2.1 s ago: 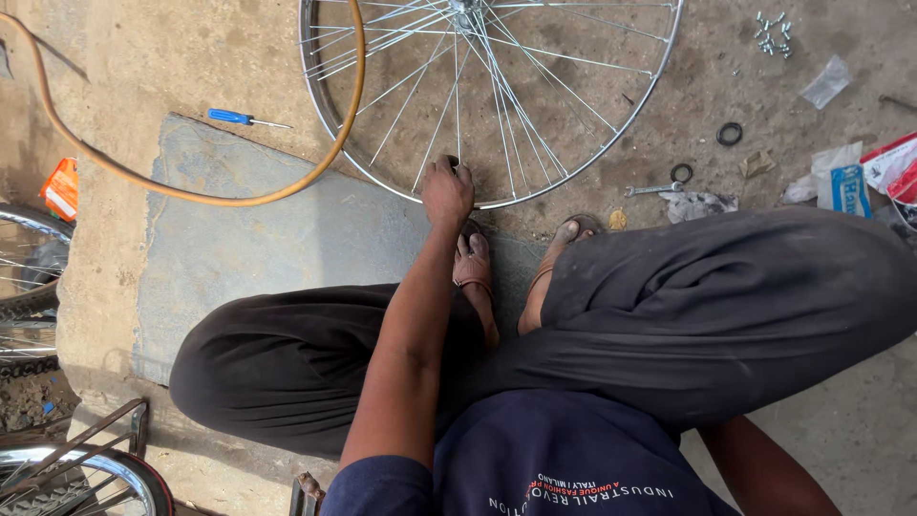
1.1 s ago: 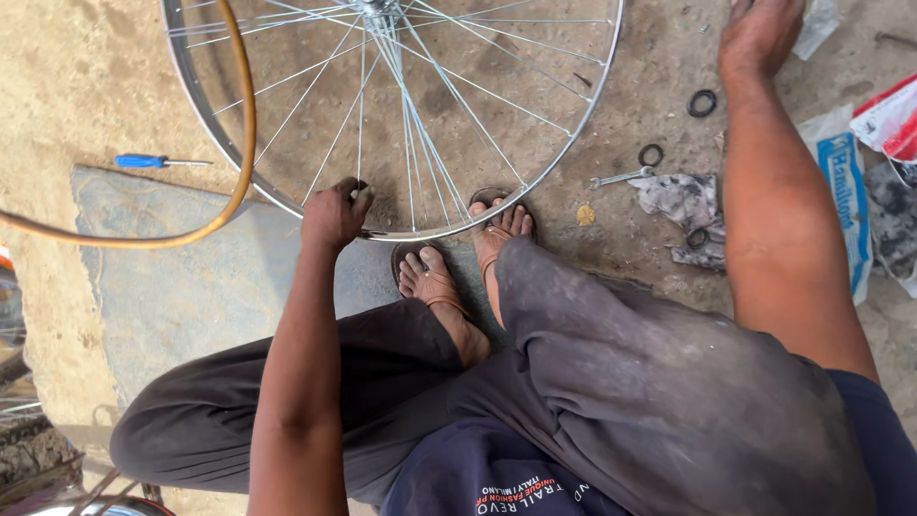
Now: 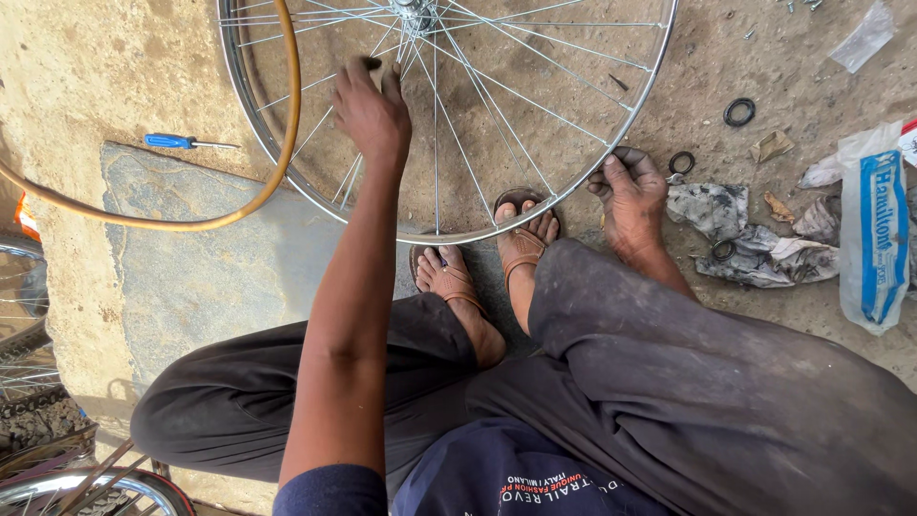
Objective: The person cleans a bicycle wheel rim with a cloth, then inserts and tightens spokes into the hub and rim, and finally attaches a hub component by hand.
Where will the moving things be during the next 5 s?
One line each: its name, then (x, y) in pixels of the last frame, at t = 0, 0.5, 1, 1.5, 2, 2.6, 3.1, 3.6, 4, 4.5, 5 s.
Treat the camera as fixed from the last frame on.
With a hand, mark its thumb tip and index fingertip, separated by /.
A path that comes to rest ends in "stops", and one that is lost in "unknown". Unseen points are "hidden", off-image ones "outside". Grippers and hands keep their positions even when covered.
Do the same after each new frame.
silver spoked bicycle wheel: (430, 32) (435, 22) (434, 29) (434, 30) (441, 29) (441, 42) (435, 49) (436, 61) (438, 50) (407, 1) (409, 3)
left hand: (393, 68)/(377, 66) (399, 47)/(383, 34) (463, 69)/(475, 59) (538, 121)/(525, 92) (518, 126)/(528, 95) (576, 145)/(589, 140) (584, 155)/(598, 150) (587, 155)/(601, 148) (583, 156)/(594, 145) (574, 165)/(586, 150) (580, 171)/(589, 154)

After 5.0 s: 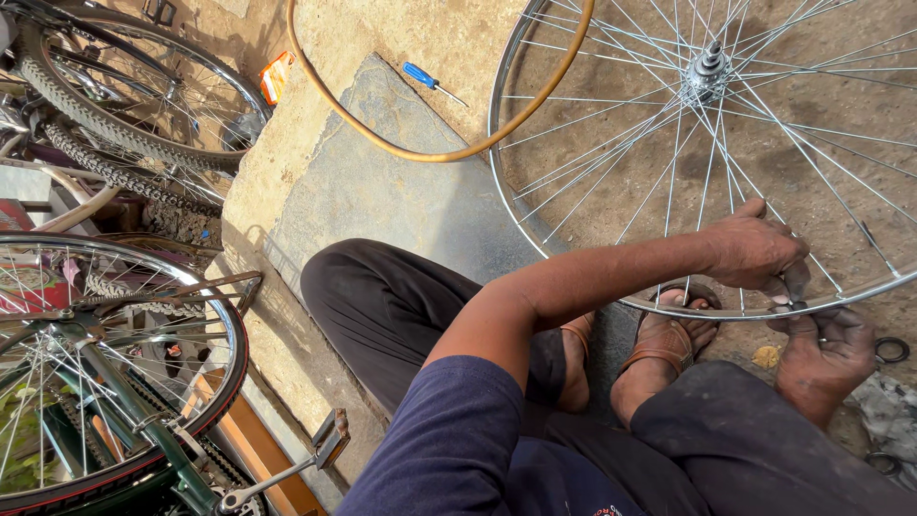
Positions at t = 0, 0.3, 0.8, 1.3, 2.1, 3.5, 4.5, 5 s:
silver spoked bicycle wheel: (708, 80) (705, 77) (709, 60) (735, 66) (724, 84) (717, 96) (723, 99) (744, 66)
left hand: (775, 306)/(795, 296) (781, 290)/(811, 261) (777, 287)/(827, 264) (788, 295)/(829, 284) (760, 296)/(785, 290) (773, 311)/(799, 302) (767, 316)/(789, 308) (769, 227)/(778, 220)
right hand: (796, 312)/(812, 315) (804, 305)/(818, 313) (785, 293)/(798, 290) (853, 236)/(870, 233) (676, 85)/(699, 77) (683, 104)/(708, 91) (695, 109)/(720, 84) outside

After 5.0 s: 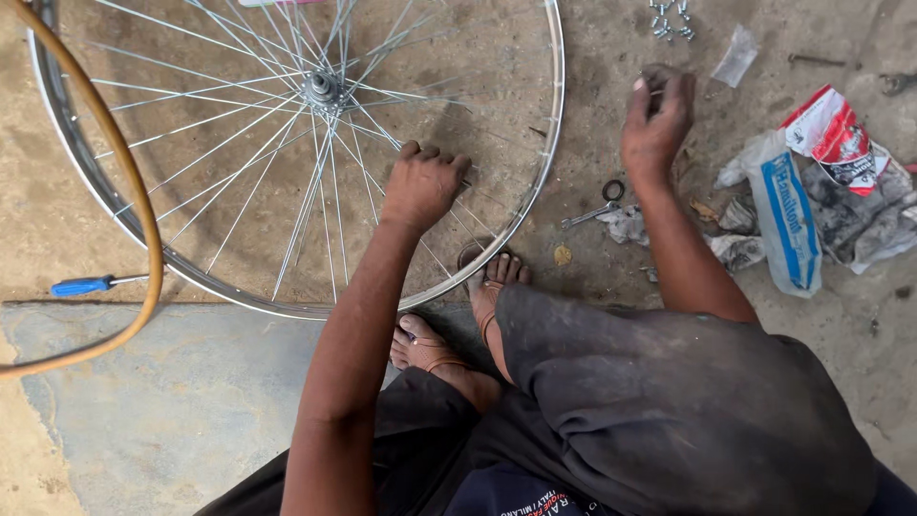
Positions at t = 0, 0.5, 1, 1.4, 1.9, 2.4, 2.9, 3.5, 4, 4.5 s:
silver spoked bicycle wheel: (321, 95) (309, 85) (303, 95) (299, 105) (301, 97) (304, 99) (296, 103) (301, 99) stops
left hand: (458, 177)/(459, 167) (431, 83)/(408, 78) (441, 74)/(421, 63) (525, 109)/(528, 89) (524, 119)/(533, 100) (530, 127)/(535, 104) (536, 134)/(534, 78) (530, 155)/(530, 108) (502, 187)/(507, 176) (498, 201)/(513, 160)
right hand: (636, 85)/(643, 75) (645, 73)/(651, 62) (567, 87)/(563, 82) (555, 106)/(555, 98) (554, 116)/(555, 108) (555, 117)/(559, 108) (545, 128)/(551, 110) (540, 159)/(540, 136) (523, 204)/(526, 184) (376, 148)/(354, 115)

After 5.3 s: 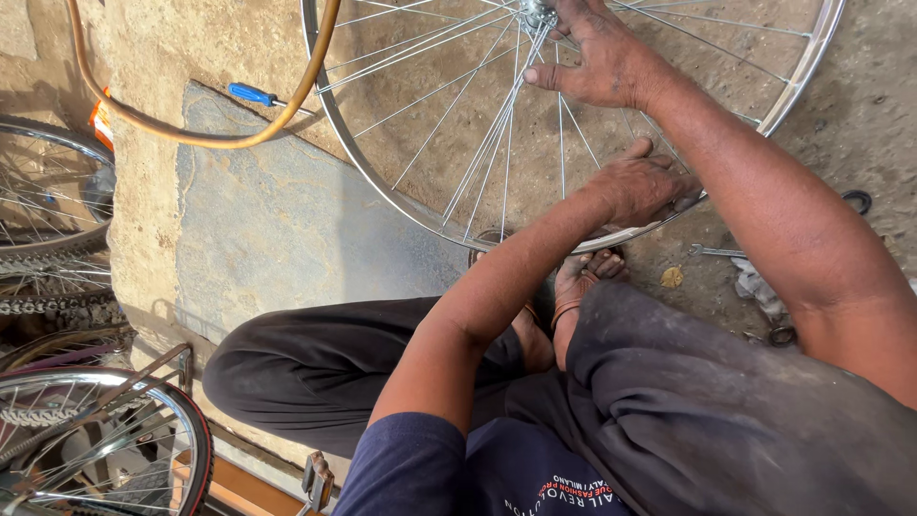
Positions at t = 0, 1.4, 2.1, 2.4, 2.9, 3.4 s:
silver spoked bicycle wheel: (545, 20) (536, 29) (537, 19) (540, 38) (542, 25) (550, 25)
left hand: (670, 212)/(697, 191) (667, 204)/(677, 190) (673, 209)/(685, 193) (684, 215)/(704, 196) (692, 208)/(704, 189) (696, 209)/(708, 190)
right hand: (526, 83)/outside (492, 56)/(504, 31) (496, 63)/(518, 52) (511, 70)/(534, 65) stops

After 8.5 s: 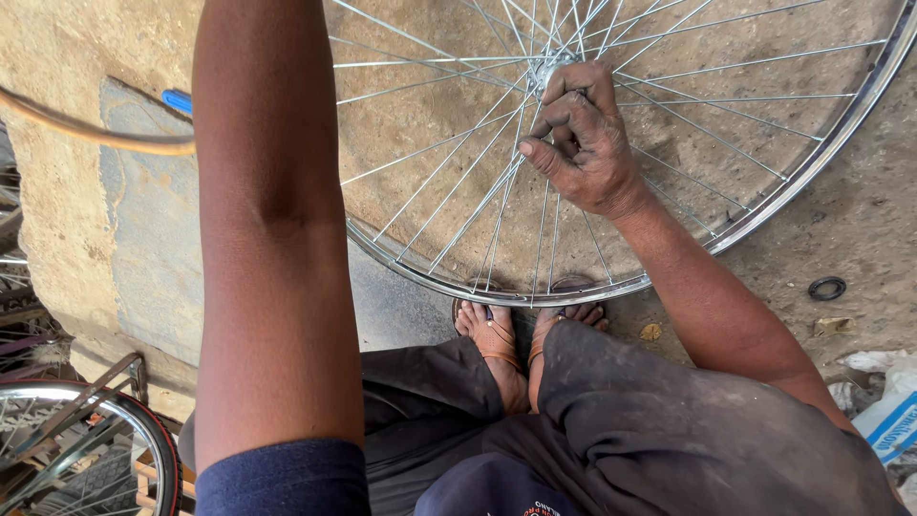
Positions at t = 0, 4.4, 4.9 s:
silver spoked bicycle wheel: (553, 75) (572, 64) (575, 67)

